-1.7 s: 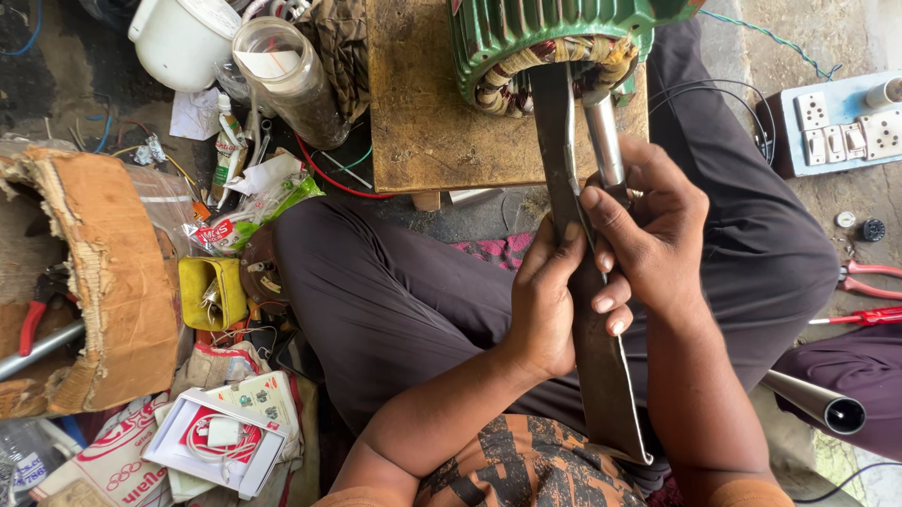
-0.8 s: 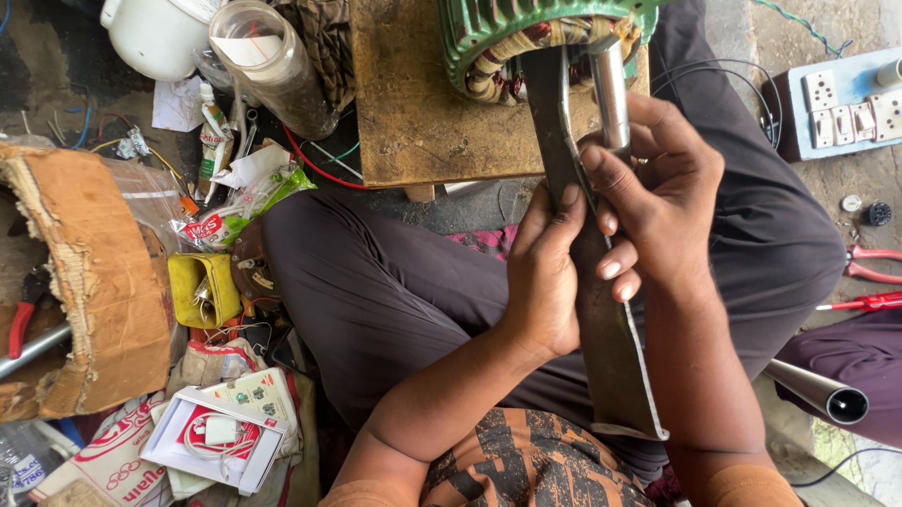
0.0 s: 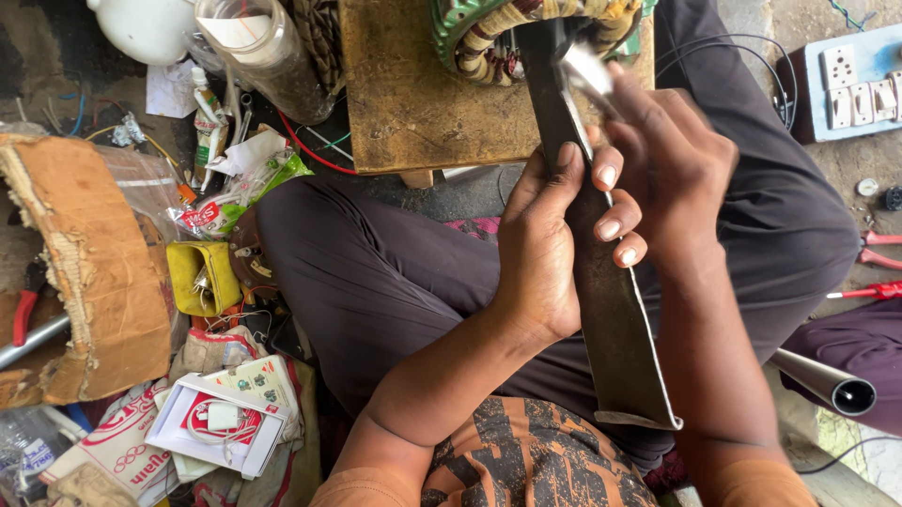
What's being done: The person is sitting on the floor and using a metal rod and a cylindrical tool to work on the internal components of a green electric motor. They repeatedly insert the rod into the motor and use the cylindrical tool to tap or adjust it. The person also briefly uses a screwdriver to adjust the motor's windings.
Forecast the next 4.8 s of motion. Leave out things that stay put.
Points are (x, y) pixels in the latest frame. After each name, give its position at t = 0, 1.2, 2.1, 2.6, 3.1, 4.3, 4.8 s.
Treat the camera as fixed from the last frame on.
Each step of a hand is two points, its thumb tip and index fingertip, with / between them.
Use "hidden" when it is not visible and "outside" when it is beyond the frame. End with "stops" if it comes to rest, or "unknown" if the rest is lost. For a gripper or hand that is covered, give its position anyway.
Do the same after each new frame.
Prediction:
short shiny steel cylinder rod: (606, 90) (609, 91) (659, 78) (606, 93) (600, 92) (713, 63) (694, 60)
left hand: (567, 146)/(590, 148) (573, 155)/(596, 146) (557, 159)/(584, 158) (570, 176)/(598, 164) (562, 161)/(592, 145) (556, 155)/(585, 139) (560, 162)/(590, 142)
right hand: (619, 124)/(622, 78) (640, 126)/(635, 82) (667, 103)/(680, 71) (634, 132)/(629, 87) (631, 130)/(628, 95) (716, 100)/(742, 54) (685, 93)/(706, 48)

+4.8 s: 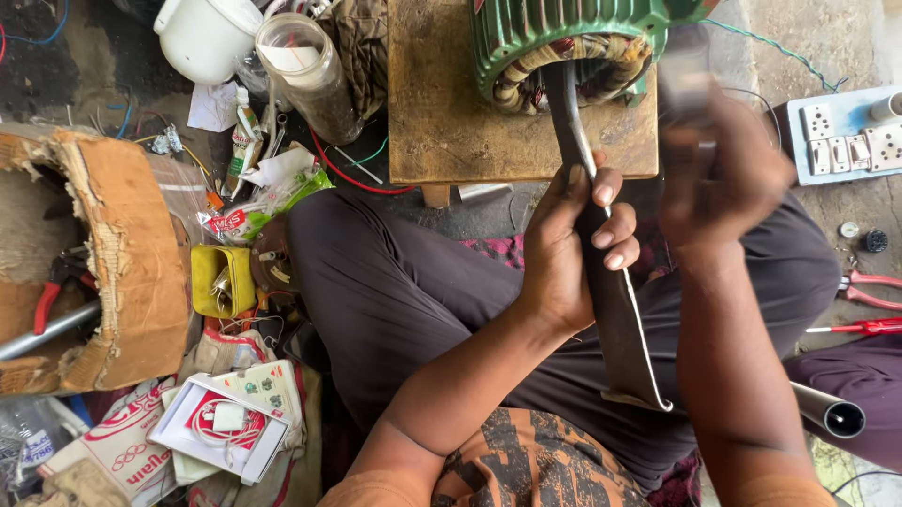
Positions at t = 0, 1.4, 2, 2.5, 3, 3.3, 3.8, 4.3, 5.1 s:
short shiny steel cylinder rod: (688, 90) (628, 114) (607, 116) (619, 113) (605, 113) (603, 111) (624, 104) (609, 111) (609, 104)
left hand: (573, 171)/(600, 154) (583, 178)/(597, 178) (577, 178)/(600, 187) (574, 174)/(599, 171) (576, 172)/(597, 177) stops
right hand: (680, 116)/(697, 81) (642, 145)/(644, 115) (626, 153)/(626, 118) (634, 132)/(636, 99) (630, 149)/(631, 116) (623, 147)/(623, 108) (641, 123)/(643, 100) (624, 135)/(624, 102) (628, 136)/(636, 128)

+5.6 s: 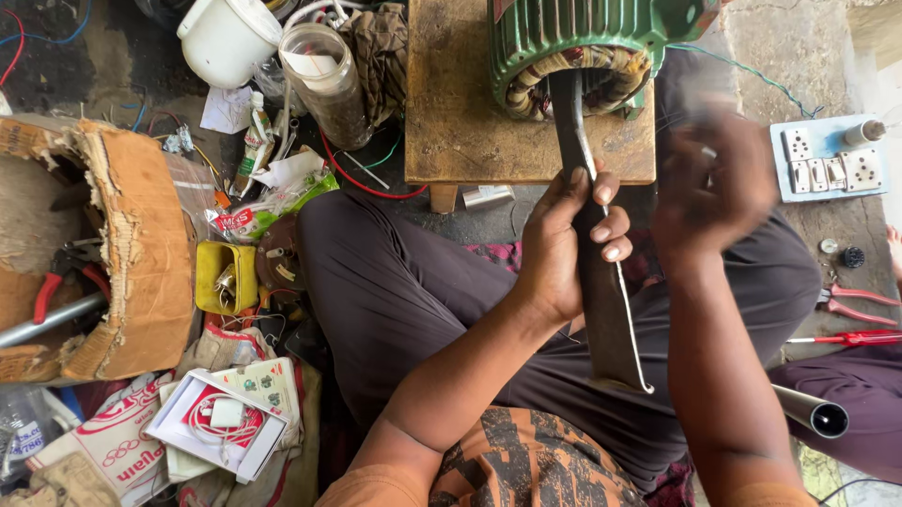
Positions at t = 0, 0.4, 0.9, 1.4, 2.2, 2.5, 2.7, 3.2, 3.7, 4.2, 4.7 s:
long flat dark metal bar: (592, 231) (592, 226) (607, 249) (612, 245) (602, 236) (600, 234) (601, 239) (600, 234) stops
short shiny steel cylinder rod: (708, 113) (609, 114) (720, 96) (736, 113) (717, 126) (630, 112) (649, 111) (610, 127) (653, 121) (678, 123) (672, 117)
left hand: (573, 173)/(594, 170) (574, 164)/(597, 161) (589, 192)/(607, 189) (595, 191)/(611, 194) (586, 182)/(608, 176) (584, 176)/(609, 172) (585, 180)/(610, 174) (585, 182)/(608, 179) (581, 184)/(608, 179) (582, 184)/(604, 181) (578, 177)/(603, 173)
right hand: (699, 123)/(695, 113) (637, 138)/(627, 110) (719, 122)/(741, 91) (728, 143)/(753, 121) (716, 151)/(735, 129) (660, 142)/(645, 127) (666, 143)/(654, 114) (636, 155)/(631, 118) (665, 148)/(678, 114) (681, 149)/(700, 119) (679, 141)/(694, 113)

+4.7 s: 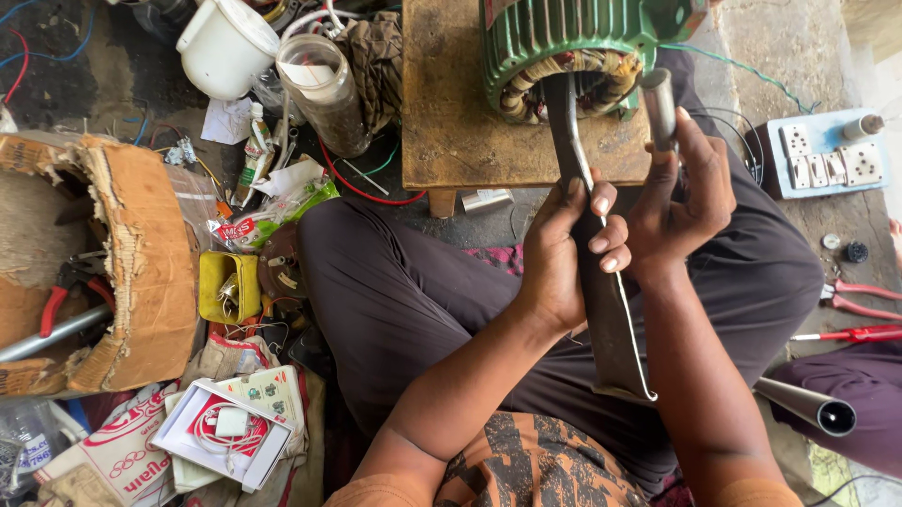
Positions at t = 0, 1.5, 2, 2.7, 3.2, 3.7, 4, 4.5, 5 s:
long flat dark metal bar: (589, 235) (589, 248) (586, 257) (556, 259) (555, 258) (570, 248) (572, 252) (589, 252) (589, 253)
short shiny steel cylinder rod: (662, 120) (619, 138) (625, 148) (578, 138) (564, 139) (602, 127) (595, 130) (618, 136) (624, 134)
left hand: (571, 181)/(595, 176) (575, 193)/(596, 193) (569, 209)/(592, 208) (543, 217)/(566, 213) (544, 218)/(565, 215) (549, 206)/(573, 205) (552, 202)/(579, 234) (565, 197)/(587, 211) (569, 195)/(588, 212)
right hand: (670, 143)/(683, 115) (644, 167)/(645, 141) (646, 174)/(650, 146) (619, 177)/(594, 132) (603, 183)/(583, 130) (651, 163)/(629, 123) (631, 149)/(611, 131) (655, 161)/(653, 145) (658, 160)/(655, 141)

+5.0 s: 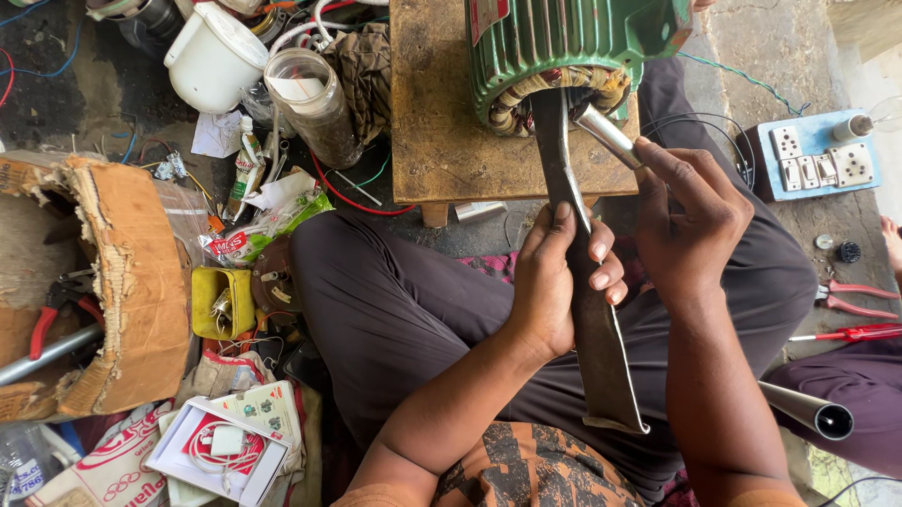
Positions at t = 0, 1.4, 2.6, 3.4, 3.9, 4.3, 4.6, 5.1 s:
long flat dark metal bar: (582, 261) (579, 253) (574, 251) (568, 254) (568, 252) (571, 254) (570, 247) (570, 254)
short shiny steel cylinder rod: (613, 139) (666, 124) (593, 132) (647, 128) (596, 131) (655, 119) (594, 124) (607, 134)
left hand: (560, 202)/(580, 219) (555, 191)/(578, 209) (553, 189)/(573, 205) (548, 196)/(567, 211) (552, 194)/(570, 212) (549, 190)/(565, 208) (552, 192)/(569, 208) (553, 195)/(570, 214)
right hand: (648, 165)/(645, 147) (685, 145)/(695, 122) (621, 163)/(599, 140) (656, 160)/(668, 122) (619, 169)/(600, 147) (660, 158)/(671, 122) (612, 181)/(607, 153) (632, 177)/(623, 155)

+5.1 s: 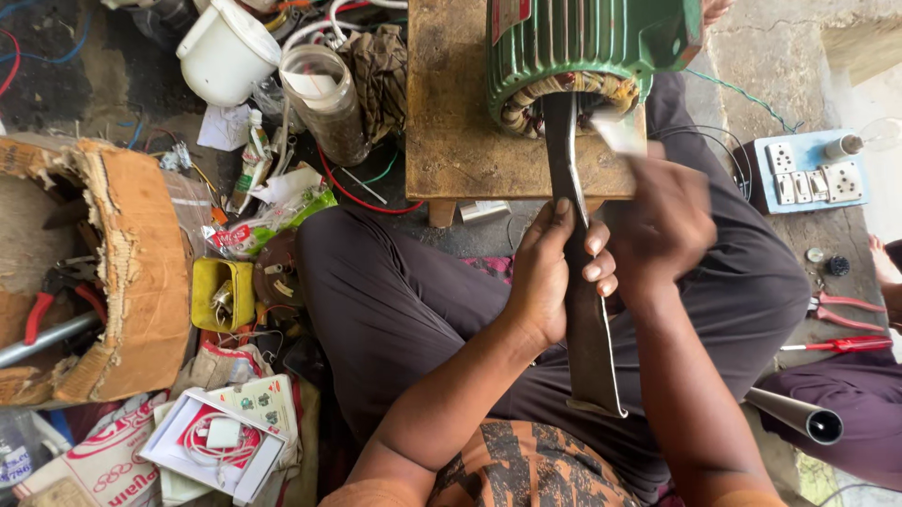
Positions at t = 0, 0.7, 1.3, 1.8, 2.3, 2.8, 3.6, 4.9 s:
long flat dark metal bar: (579, 255) (581, 257) (581, 260) (591, 265) (583, 274) (557, 280) (541, 282) (543, 271)
short shiny steel cylinder rod: (620, 139) (610, 149) (609, 160) (597, 173) (604, 165) (567, 184) (554, 184) (562, 152)
left hand: (564, 197)/(580, 215) (565, 200)/(583, 215) (564, 203)/(581, 217) (572, 220)/(590, 232) (563, 227)/(580, 242) (536, 244)/(563, 254) (530, 239)/(555, 238) (535, 235)/(552, 233)
right hand: (642, 182)/(635, 160) (637, 178)/(632, 143) (630, 189)/(628, 154) (612, 204)/(617, 168) (620, 205)/(622, 169) (596, 225)/(590, 183) (585, 229)/(579, 178) (577, 213)/(580, 149)

